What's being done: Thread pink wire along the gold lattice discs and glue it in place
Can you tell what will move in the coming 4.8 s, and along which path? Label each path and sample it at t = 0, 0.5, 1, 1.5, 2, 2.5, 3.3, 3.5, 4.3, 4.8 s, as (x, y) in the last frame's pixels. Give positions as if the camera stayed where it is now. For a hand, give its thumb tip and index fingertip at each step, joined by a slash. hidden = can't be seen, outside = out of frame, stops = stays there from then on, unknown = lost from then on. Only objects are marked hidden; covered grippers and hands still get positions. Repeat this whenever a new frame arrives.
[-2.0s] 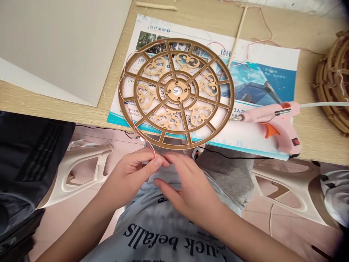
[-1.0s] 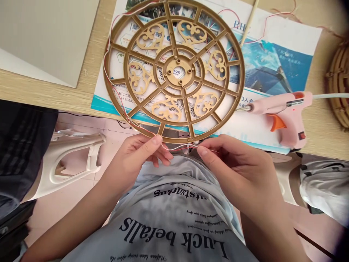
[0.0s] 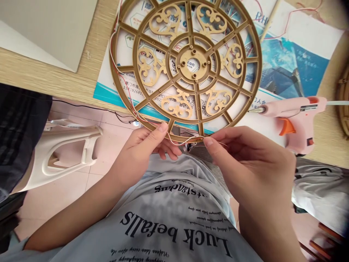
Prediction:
thin pink wire: (133, 108) (133, 107) (133, 107) (132, 107) (132, 106) (131, 106) (118, 84) (123, 74) (123, 72) (125, 66)
left hand: (170, 121)/(180, 149) (169, 121)/(179, 149) (170, 120)/(179, 149) (169, 119)/(179, 147) (169, 120)/(178, 147) (171, 119)/(177, 146) (184, 130)/(198, 137) (189, 130)/(203, 140) (188, 133)/(202, 139) (187, 133)/(201, 141)
right hand: (208, 141)/(210, 144) (209, 143)/(209, 153) (203, 139)/(207, 150) (208, 140)/(210, 142) (213, 137)/(211, 140) (209, 134)/(222, 139) (211, 125)/(217, 133) (213, 127)/(215, 136) (219, 142)/(210, 144) (214, 144)/(215, 149)

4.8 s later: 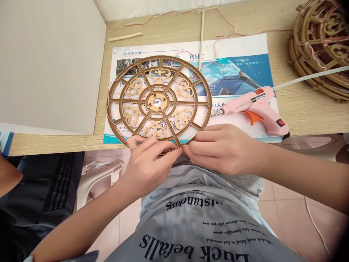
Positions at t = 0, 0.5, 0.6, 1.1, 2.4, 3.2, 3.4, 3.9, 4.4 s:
left hand: (170, 149)/(181, 152) (171, 149)/(182, 152) (170, 150)/(179, 153) (170, 153)/(175, 160) (166, 149)/(173, 156) stops
right hand: (188, 153)/(196, 155) (195, 150)/(195, 162) (185, 152)/(188, 166) (178, 147)/(179, 156) (179, 146)/(176, 154) (175, 146)/(175, 154) (175, 146)/(175, 153) (182, 145)/(177, 152) (178, 147)/(177, 155)

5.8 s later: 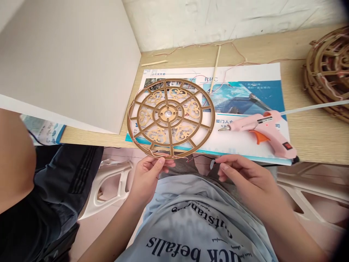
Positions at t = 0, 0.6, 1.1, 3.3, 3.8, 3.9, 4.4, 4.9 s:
gold lattice disc: (168, 114) (174, 122) (179, 113) (169, 117) (174, 115) (175, 115) stops
thin pink wire: (134, 139) (136, 154) (134, 139) (137, 145) (144, 146) (146, 145) (147, 144) (149, 146)
pink hot glue gun: (263, 127) (263, 127) (263, 127) hidden hidden (281, 183) (236, 150) (232, 147)
left hand: (167, 158)/(168, 158) (148, 169)/(153, 171) (166, 169)/(167, 164) (163, 155)/(169, 160) (172, 154)/(179, 158) (175, 153)/(181, 158) stops
right hand: (219, 163)/(215, 163) (232, 154)/(217, 156) (217, 149)/(215, 152) unknown

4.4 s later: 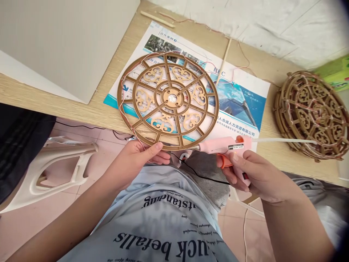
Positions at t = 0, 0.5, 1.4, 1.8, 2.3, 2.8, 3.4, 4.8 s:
pink hot glue gun: (232, 149) (228, 145) (230, 144) (239, 142) (234, 143) (230, 142) (230, 142) (264, 150)
right hand: (227, 152)/(218, 168) (221, 150)/(222, 169) (222, 150)/(230, 175) (229, 149)/(237, 176) (225, 148)/(234, 176) (222, 149)/(233, 176) (221, 149)/(232, 176) (246, 158)/(251, 167)

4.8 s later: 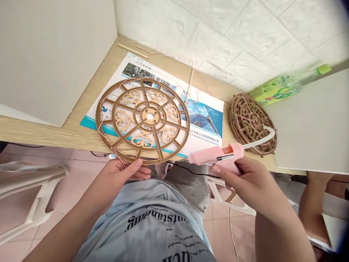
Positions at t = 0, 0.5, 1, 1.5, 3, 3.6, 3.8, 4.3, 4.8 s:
pink hot glue gun: (221, 156) (229, 140) (218, 137) (218, 141) stops
left hand: (145, 158)/(146, 170) (145, 158)/(146, 170) (134, 156)/(138, 169) (129, 169)/(131, 178) (169, 173)/(170, 177) (169, 169)/(169, 168) (163, 164)/(165, 165) (156, 159)/(162, 165) (156, 163)/(162, 167)
right hand: (211, 164)/(218, 170) (222, 147)/(224, 151) (223, 145)/(231, 148) (129, 199)/(128, 182) (167, 171)/(167, 181) (170, 165)/(170, 170) (167, 160)/(168, 165) (165, 158)/(166, 164) (166, 161)/(169, 166)

